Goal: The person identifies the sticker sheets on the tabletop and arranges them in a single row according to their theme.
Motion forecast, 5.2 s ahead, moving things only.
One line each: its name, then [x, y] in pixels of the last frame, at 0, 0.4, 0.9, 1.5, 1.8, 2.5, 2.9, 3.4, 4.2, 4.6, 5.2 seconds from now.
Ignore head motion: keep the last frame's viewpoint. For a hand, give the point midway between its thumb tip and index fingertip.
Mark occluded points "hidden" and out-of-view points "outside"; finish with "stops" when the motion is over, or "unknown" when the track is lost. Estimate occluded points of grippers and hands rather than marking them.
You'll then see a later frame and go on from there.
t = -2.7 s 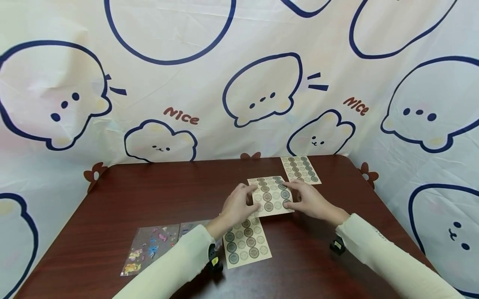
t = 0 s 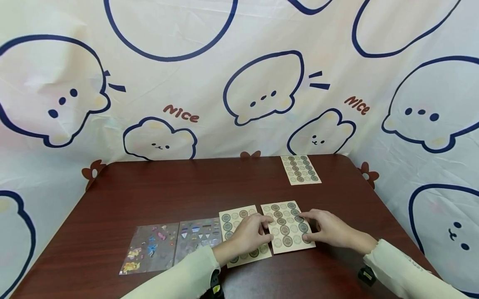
left hand: [269, 229] [270, 233] [270, 238] [269, 237] [268, 237] [268, 236] [268, 227] [267, 219] [267, 207] [265, 199] [269, 190]
right hand: [294, 225] [296, 229] [296, 231] [295, 232] [295, 232] [294, 229] [295, 223] [298, 214] [300, 203] [302, 197] [303, 188]

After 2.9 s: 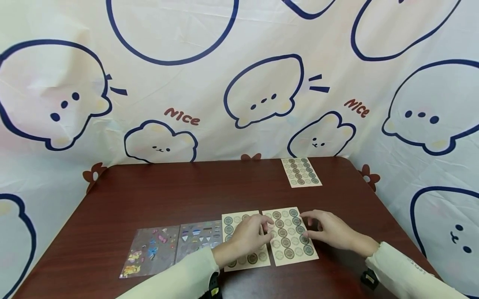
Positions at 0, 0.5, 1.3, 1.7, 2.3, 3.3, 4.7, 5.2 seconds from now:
beige sheet of round stickers: [301, 172] [301, 172] [301, 172] [301, 172] [301, 172] [300, 171] [294, 177] [286, 180]
left hand: [268, 230] [268, 221] [268, 210] [266, 202] [270, 193] [267, 184] [258, 188] [259, 188]
right hand: [296, 225] [299, 217] [301, 205] [303, 199] [304, 190] [308, 180] [302, 182] [292, 186]

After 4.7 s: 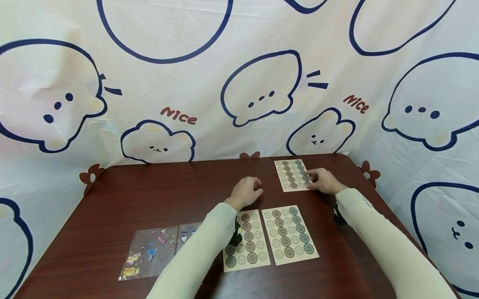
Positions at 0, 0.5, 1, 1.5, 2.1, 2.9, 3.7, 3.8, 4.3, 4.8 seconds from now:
beige sheet of round stickers: [293, 175] [285, 179] [279, 181] [274, 184] stops
right hand: [301, 180] [291, 185] [284, 187] [280, 185] stops

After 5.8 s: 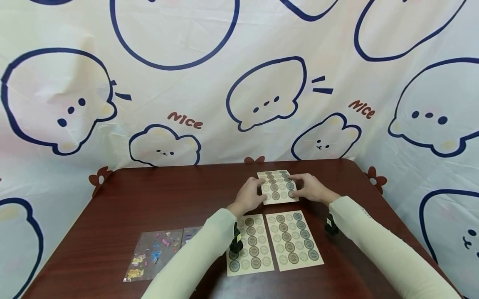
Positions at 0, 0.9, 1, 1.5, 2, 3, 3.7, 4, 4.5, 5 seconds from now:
beige sheet of round stickers: [278, 186] [277, 186] [277, 186] [279, 190] [283, 193] [295, 200] [303, 205] [305, 207] [311, 210] [315, 212]
left hand: [261, 187] [259, 186] [260, 187] [262, 190] [265, 193] [278, 202] [285, 206] [288, 208] [293, 211] [297, 215]
right hand: [283, 184] [283, 185] [284, 185] [286, 189] [290, 192] [304, 198] [312, 203] [314, 206] [318, 207] [322, 210]

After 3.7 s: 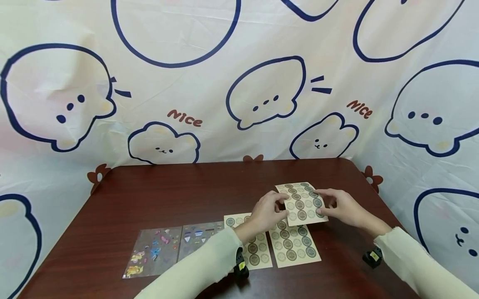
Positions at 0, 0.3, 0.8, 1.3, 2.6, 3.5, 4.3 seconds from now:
beige sheet of round stickers: [302, 203] [304, 205] [309, 208] [313, 210] [326, 219] [333, 228] [332, 229]
left hand: [284, 204] [287, 206] [291, 209] [296, 212] [309, 221] [316, 230] [315, 231]
right hand: [310, 201] [312, 204] [316, 205] [320, 208] [333, 215] [339, 227] [336, 230]

